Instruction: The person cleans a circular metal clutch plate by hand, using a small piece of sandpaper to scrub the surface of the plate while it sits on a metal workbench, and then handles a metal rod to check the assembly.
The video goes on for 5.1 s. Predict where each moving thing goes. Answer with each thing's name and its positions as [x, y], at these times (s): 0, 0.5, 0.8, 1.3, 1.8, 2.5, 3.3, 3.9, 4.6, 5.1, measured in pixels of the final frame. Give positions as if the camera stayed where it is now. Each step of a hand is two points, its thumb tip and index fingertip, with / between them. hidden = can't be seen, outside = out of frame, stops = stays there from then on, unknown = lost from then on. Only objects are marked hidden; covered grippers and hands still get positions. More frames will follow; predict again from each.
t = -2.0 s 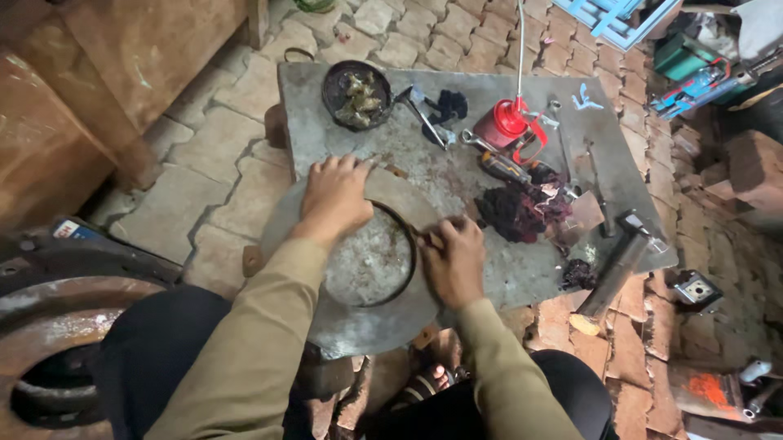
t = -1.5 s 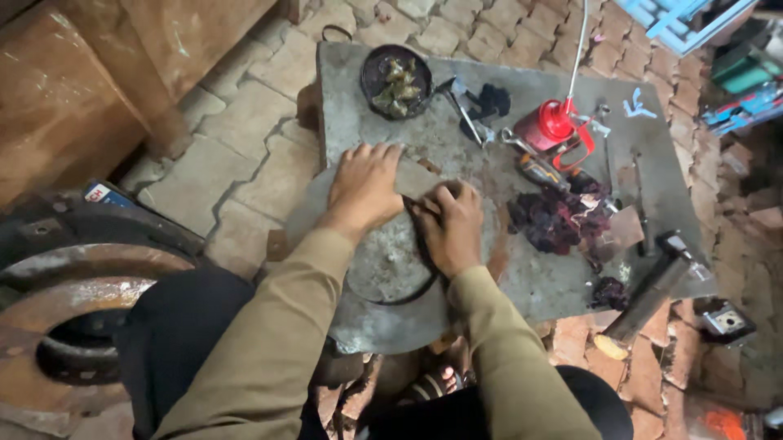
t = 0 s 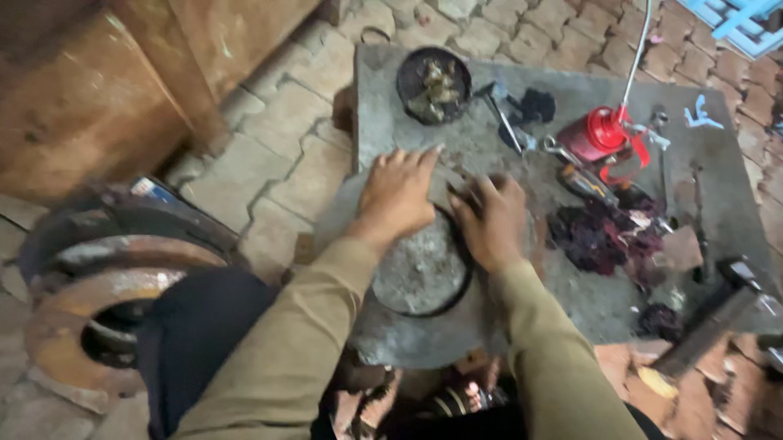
small dark piece of sandpaper: [469, 194] [493, 211] [456, 185] [504, 247] [488, 194] [500, 220] [463, 196] [494, 247] [496, 248] [509, 254]
right hand: [452, 200]/[467, 188] [479, 213]/[495, 207] [445, 189]/[460, 177] [488, 248]/[504, 242] [473, 197]/[494, 193] [487, 222]/[505, 218] [447, 201]/[463, 190] [477, 250]/[491, 241] [481, 248]/[497, 242] [493, 252]/[510, 248]

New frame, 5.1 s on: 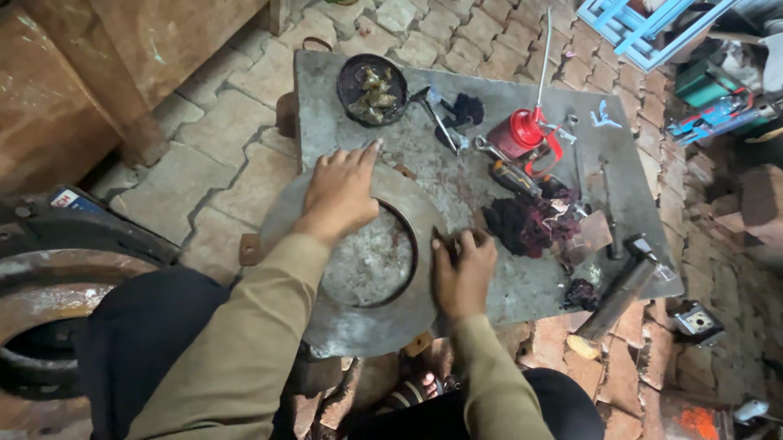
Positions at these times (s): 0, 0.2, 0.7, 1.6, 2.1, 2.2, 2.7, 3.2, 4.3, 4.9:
small dark piece of sandpaper: [450, 244] [445, 217] [426, 188] [457, 231] [381, 182] [380, 180] [339, 215] [309, 244] [280, 293] [272, 264]
left hand: [363, 192]/[375, 141] [363, 192]/[372, 143] [364, 204]/[371, 134] [312, 207]/[281, 184] [320, 211]/[285, 184] [318, 211]/[285, 184] [308, 180]/[277, 169] [296, 187]/[288, 199] [292, 196]/[283, 220] [297, 196]/[284, 207]
right hand: [436, 244]/[451, 239] [433, 218]/[449, 213] [414, 192]/[428, 187] [445, 233]/[460, 229] [367, 188]/[381, 177] [365, 187]/[380, 174] [322, 227]/[337, 213] [288, 269]/[303, 251] [262, 313]/[268, 288] [259, 291]/[271, 274]

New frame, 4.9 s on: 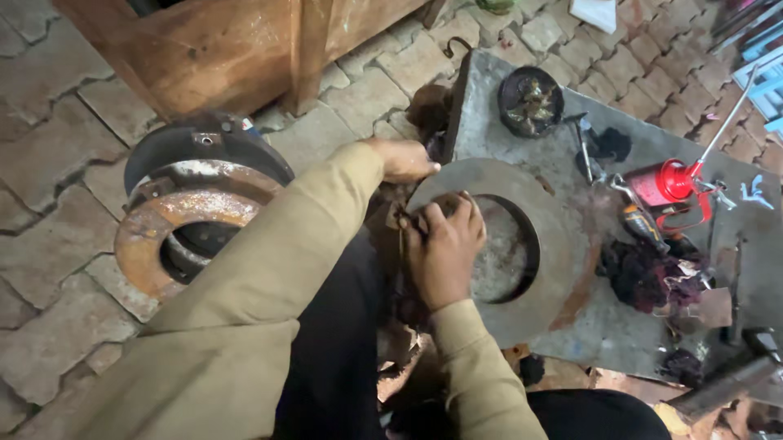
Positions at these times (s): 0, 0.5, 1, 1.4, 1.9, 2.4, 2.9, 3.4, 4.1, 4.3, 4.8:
small dark piece of sandpaper: [425, 215] [420, 213] [424, 218] [419, 220] [425, 224] [420, 259] [422, 271] [422, 263] [419, 225] [425, 273] [424, 263]
right hand: [406, 234]/[422, 223] [403, 227]/[419, 212] [406, 235]/[424, 225] [403, 233]/[415, 220] [407, 238]/[425, 224] [402, 271]/[414, 255] [399, 279]/[414, 263] [401, 269]/[420, 255] [399, 234]/[419, 222] [405, 275]/[422, 263] [405, 264]/[423, 253]

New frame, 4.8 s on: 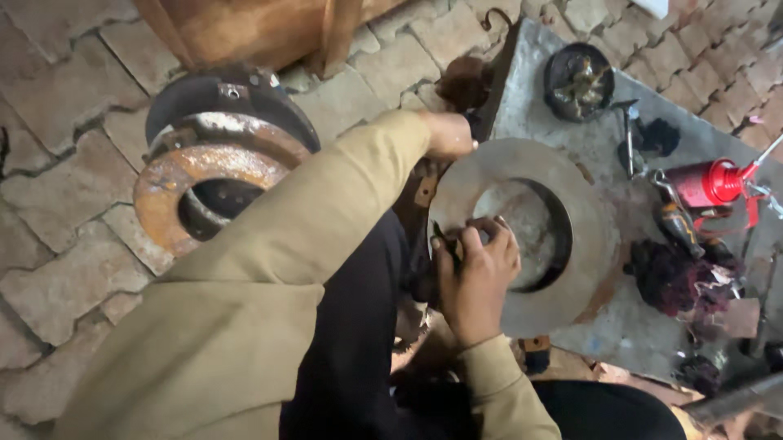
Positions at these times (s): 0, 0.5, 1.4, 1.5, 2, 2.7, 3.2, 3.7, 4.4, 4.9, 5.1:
small dark piece of sandpaper: [455, 240] [456, 223] [470, 208] [478, 180] [483, 168] [461, 232] [479, 219] [466, 206] [479, 196] [457, 216] [468, 190]
left hand: [480, 150]/[459, 152] [476, 150]/[458, 149] [477, 148]/[458, 153] [479, 149]/[460, 154] [476, 145]/[453, 147] [469, 150]/[450, 154] [474, 143]/[452, 149] [459, 156]/[452, 145] [471, 149]/[448, 154] [474, 149]/[450, 172] [473, 151]/[450, 175]
right hand: [435, 239]/[455, 229] [434, 223]/[455, 211] [447, 210]/[473, 204] [456, 183]/[481, 176] [461, 172]/[488, 155] [439, 230]/[463, 227] [459, 217]/[483, 212] [444, 209]/[466, 197] [457, 200]/[480, 197] [441, 230]/[458, 216] [450, 196]/[471, 193]

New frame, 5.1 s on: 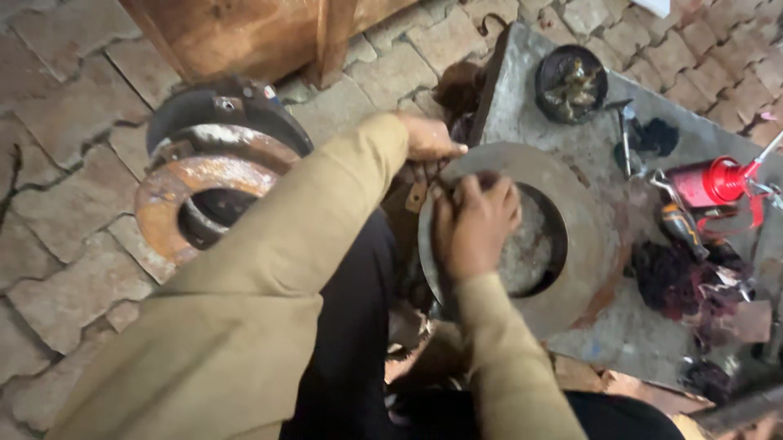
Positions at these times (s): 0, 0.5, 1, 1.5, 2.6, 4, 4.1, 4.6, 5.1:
small dark piece of sandpaper: [458, 191] [461, 177] [491, 176] [495, 180] [495, 192] [502, 168] [496, 198] [493, 198] [500, 195]
left hand: [466, 151]/[444, 176] [463, 155]/[442, 177] [473, 149]/[444, 171] [466, 153]/[439, 174] [475, 151]/[456, 173] [458, 140]/[440, 163] [471, 147]/[446, 155] [468, 145]/[449, 157] [417, 149]/[437, 166]
right hand: [439, 198]/[460, 193] [443, 186]/[463, 176] [470, 177]/[494, 170] [474, 178]/[498, 173] [475, 195]/[495, 194] [481, 176]/[503, 162] [469, 205]/[491, 187] [472, 207]/[490, 197] [475, 202]/[493, 194]

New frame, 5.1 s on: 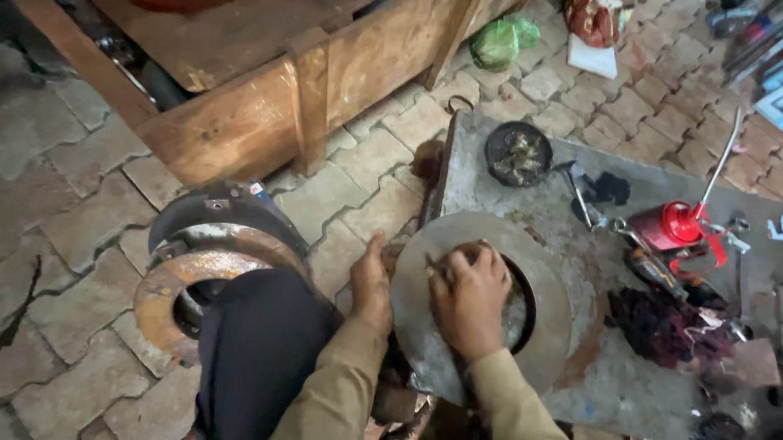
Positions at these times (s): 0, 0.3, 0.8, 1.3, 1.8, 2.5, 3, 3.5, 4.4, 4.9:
small dark piece of sandpaper: [449, 264] [453, 234] [439, 251] [443, 254] [418, 324] [435, 274] [489, 243] [456, 257] [427, 276] [447, 256]
left hand: [377, 230]/[399, 242] [362, 235]/[401, 232] [351, 241]/[388, 225] [365, 237]/[393, 227] [381, 236]/[402, 230] [394, 236]/[398, 231] [392, 240]/[394, 235] stops
right hand: [427, 273]/[444, 263] [432, 244]/[454, 233] [421, 259]/[437, 247] [425, 261]/[444, 247] [407, 348]/[420, 331] [427, 285]/[428, 271] [484, 244]/[482, 229] [451, 266]/[452, 249] [421, 286]/[424, 265] [445, 262]/[448, 250]

